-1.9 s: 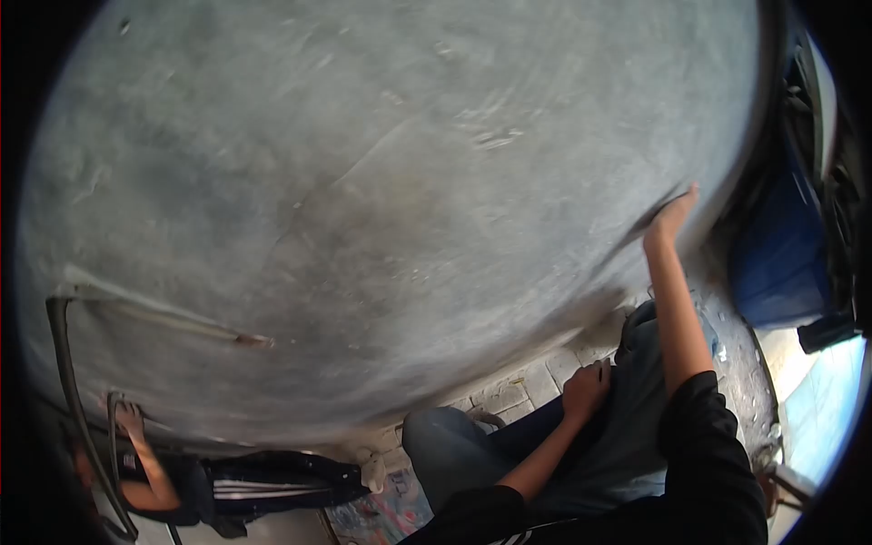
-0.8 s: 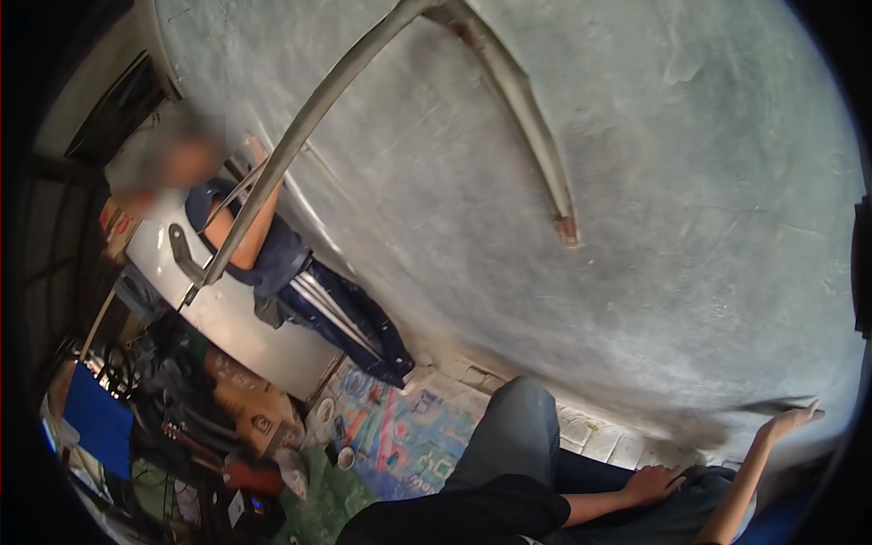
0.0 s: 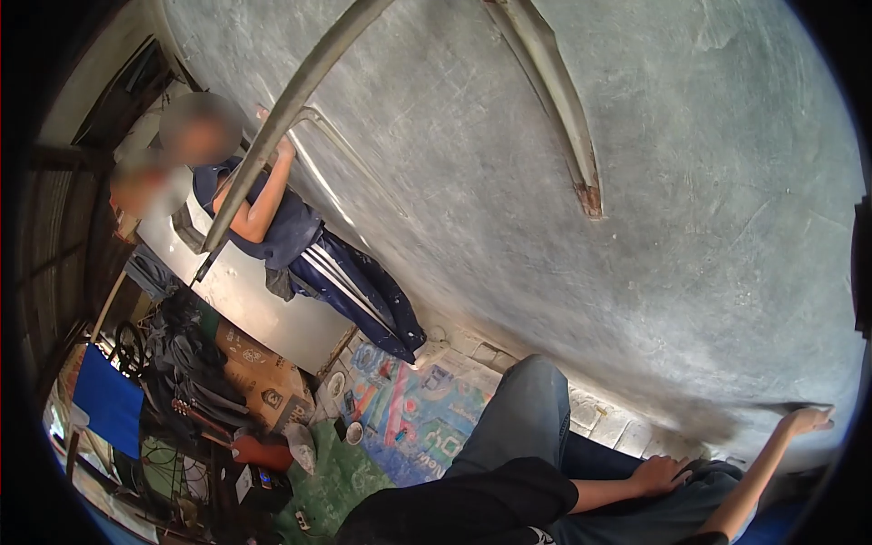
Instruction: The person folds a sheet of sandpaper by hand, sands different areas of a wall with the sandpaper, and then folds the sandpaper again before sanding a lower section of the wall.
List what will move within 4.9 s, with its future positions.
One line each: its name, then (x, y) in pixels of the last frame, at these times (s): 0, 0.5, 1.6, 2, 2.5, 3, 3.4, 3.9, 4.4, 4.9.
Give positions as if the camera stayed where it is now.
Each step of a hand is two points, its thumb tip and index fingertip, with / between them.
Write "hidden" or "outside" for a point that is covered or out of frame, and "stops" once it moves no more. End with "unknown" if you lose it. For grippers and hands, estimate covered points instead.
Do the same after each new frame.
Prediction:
folded brown sandpaper sheet: (816, 411) (815, 415) (819, 419) (808, 418) (820, 414) (812, 400) (758, 359) (738, 353) (726, 352) (624, 445)
left hand: (687, 474)/(685, 459) (688, 472)/(683, 462) (675, 443)/(683, 436) (617, 392)/(632, 387) (390, 235)/(354, 183) (367, 12)/(318, 53) outside/(329, 52) (372, 27)/(339, 51) (339, 18)/(338, 102) (507, 473)/(522, 473)
right hand: (827, 414)/(832, 413) (825, 413)/(825, 417) (829, 416)/(832, 413) (829, 414)/(831, 409) (832, 410)/(832, 415) (799, 386)/(832, 387) (728, 372)/(752, 347) (697, 362)/(721, 334) (691, 368)/(717, 335) (624, 447)/(629, 444)

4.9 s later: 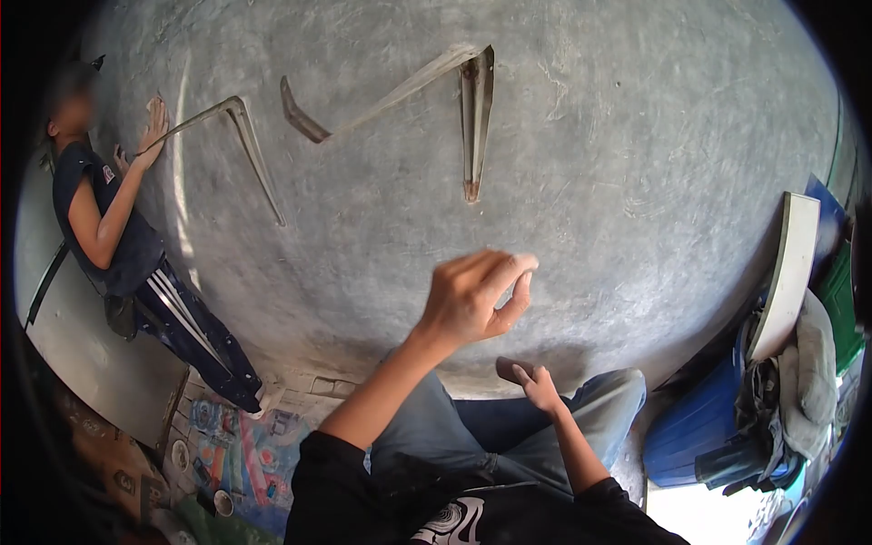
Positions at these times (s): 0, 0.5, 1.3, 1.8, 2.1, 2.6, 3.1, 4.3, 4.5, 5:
folded brown sandpaper sheet: (514, 369) (502, 371) (498, 430) (517, 433) (563, 406) (526, 441) (515, 434) (537, 403) (540, 410) (514, 414)
left hand: (518, 280)/(532, 261) (495, 387)/(510, 355) (479, 451)/(484, 417) (499, 452)/(498, 438) outside (518, 473)/(534, 427) (507, 451)/(515, 421) (514, 403)/(520, 381) (516, 411)/(521, 390) (521, 442)/(523, 389)
right hand: (516, 367)/(516, 370) (497, 363)/(489, 374) (486, 429)/(482, 433) (520, 426)/(516, 415) (536, 422)/(533, 412) (528, 450)/(526, 437) (534, 434)/(550, 399) (543, 432)/(535, 388) (537, 432)/(536, 399) (541, 428)/(527, 394)

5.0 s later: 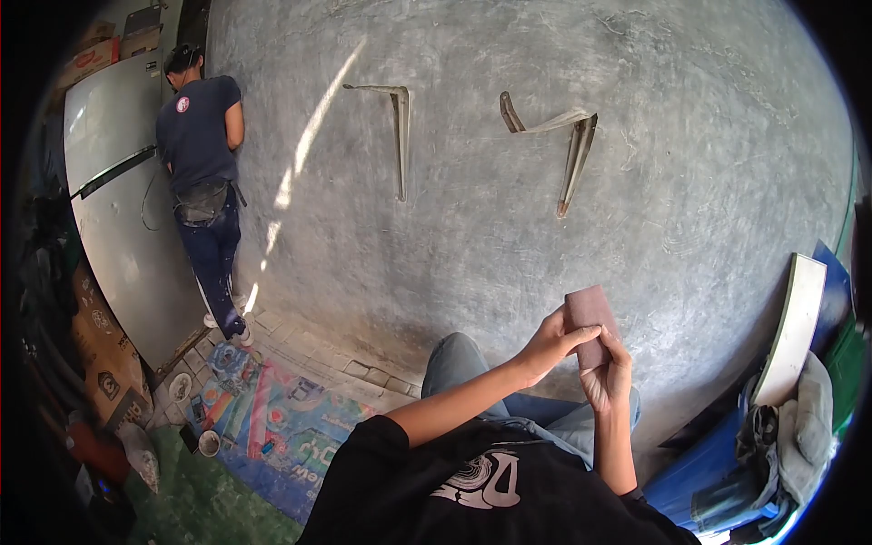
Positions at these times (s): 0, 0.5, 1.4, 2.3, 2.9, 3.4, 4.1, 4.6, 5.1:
folded brown sandpaper sheet: (590, 322) (588, 320) (485, 94) (570, 75) (565, 88) (568, 87) (563, 91) (569, 75) (569, 90)
left hand: (597, 331)/(596, 309) (595, 324)/(589, 285) (486, 101)/(489, 94) (565, 93)/(583, 71) (557, 102)/(579, 85) (563, 103)/(582, 83) (558, 108)/(578, 88) (556, 89)/(584, 72) (566, 112)/(585, 88)
right hand: (607, 330)/(597, 315) (601, 329)/(590, 314) (567, 116)/(566, 107) (570, 120)/(568, 135) (577, 123)/(573, 137) stops

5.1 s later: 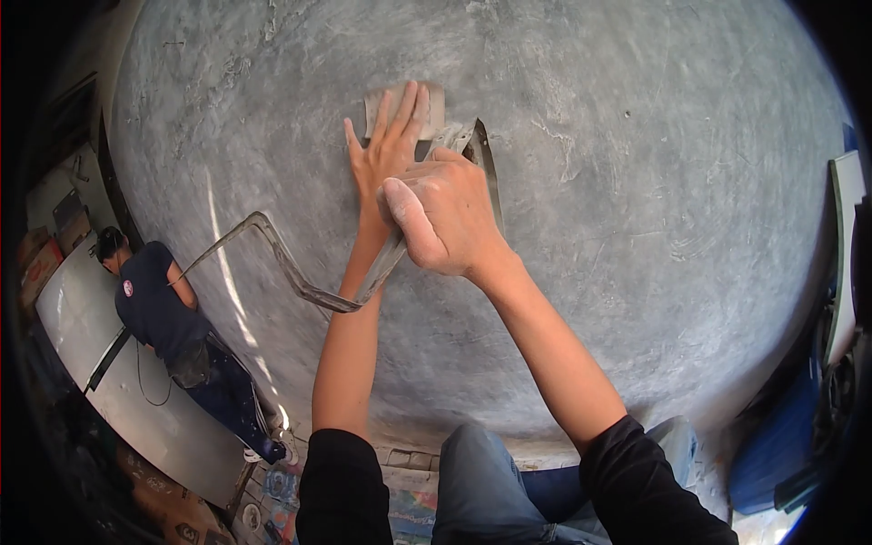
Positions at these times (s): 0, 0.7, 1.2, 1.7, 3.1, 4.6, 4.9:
folded brown sandpaper sheet: (405, 112) (396, 91) (395, 137) (393, 114) (403, 96) (367, 94) (399, 124)
left hand: (423, 146)/(427, 90) (410, 116)/(410, 68) (418, 164)/(412, 111) (400, 147)/(405, 92) (390, 126)/(423, 72) (366, 125)/(354, 86) (405, 147)/(409, 112)
right hand: (399, 199)/(414, 219) (408, 194)/(419, 216) (415, 190)/(422, 216) (409, 194)/(423, 220) (407, 192)/(422, 221) (394, 181)/(381, 155) (423, 135)/(408, 98)

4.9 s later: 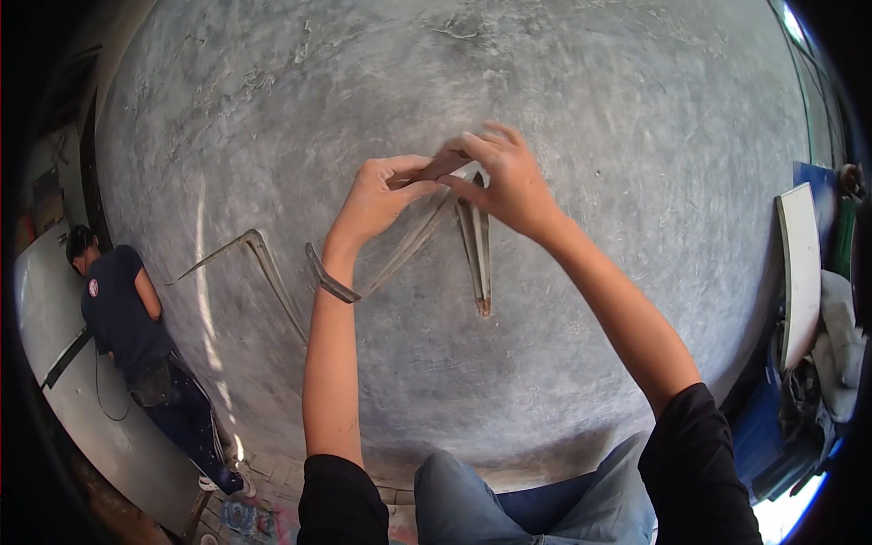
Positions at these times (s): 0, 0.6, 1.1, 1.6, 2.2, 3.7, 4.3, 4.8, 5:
folded brown sandpaper sheet: (433, 168) (457, 125) (484, 112) (436, 110) (432, 116) (479, 116) (486, 128) (547, 178) (569, 199)
left hand: (433, 187)/(436, 159) (366, 171)/(381, 163) (266, 265)/(325, 308) (321, 277)/(340, 312) (330, 283)/(345, 315) (320, 279)/(337, 312) (321, 281)/(338, 313) (343, 286)/(359, 263) (428, 347)/(392, 317)
right hand: (454, 179)/(451, 149) (476, 145)/(477, 135) (505, 136)/(465, 122) (461, 128)/(421, 122) (461, 127)/(416, 134) (499, 141)/(478, 122) (499, 147)/(478, 116) (554, 222)/(550, 175) (569, 243)/(573, 199)

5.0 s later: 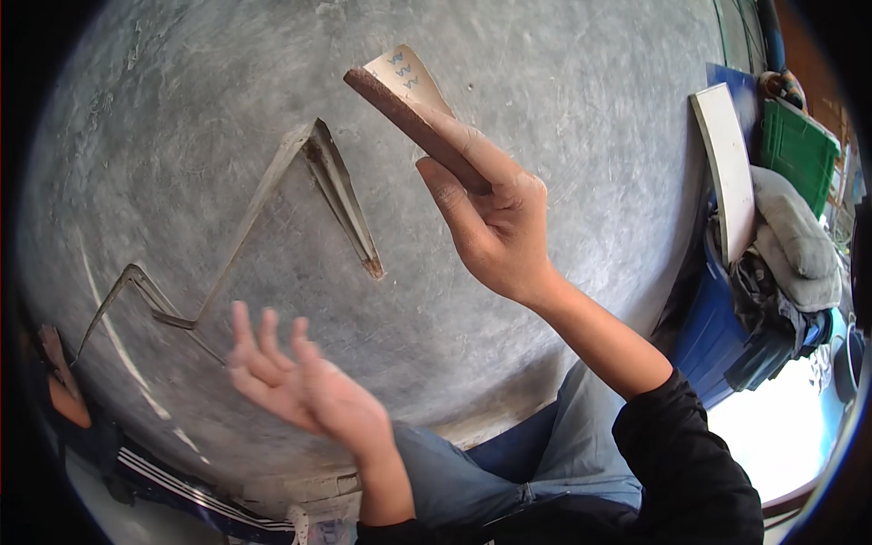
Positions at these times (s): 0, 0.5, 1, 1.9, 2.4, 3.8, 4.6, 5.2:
folded brown sandpaper sheet: (413, 112) (445, 176) (439, 191) (435, 201) (429, 209) (403, 254) (419, 267) (396, 249)
left hand: (284, 357)/(239, 331) (492, 325)/(456, 290) (470, 330)/(450, 295) (463, 331)/(445, 307) (461, 330)/(445, 311) (183, 274)/(205, 299) (198, 267)/(229, 283) (212, 295)/(232, 295)
right hand: (427, 171)/(417, 110) (451, 239)/(445, 185) (445, 249)/(440, 199) (442, 255)/(436, 206) (434, 259)/(430, 213) (414, 292)/(384, 258) (445, 299)/(410, 272) (415, 293)/(400, 265)

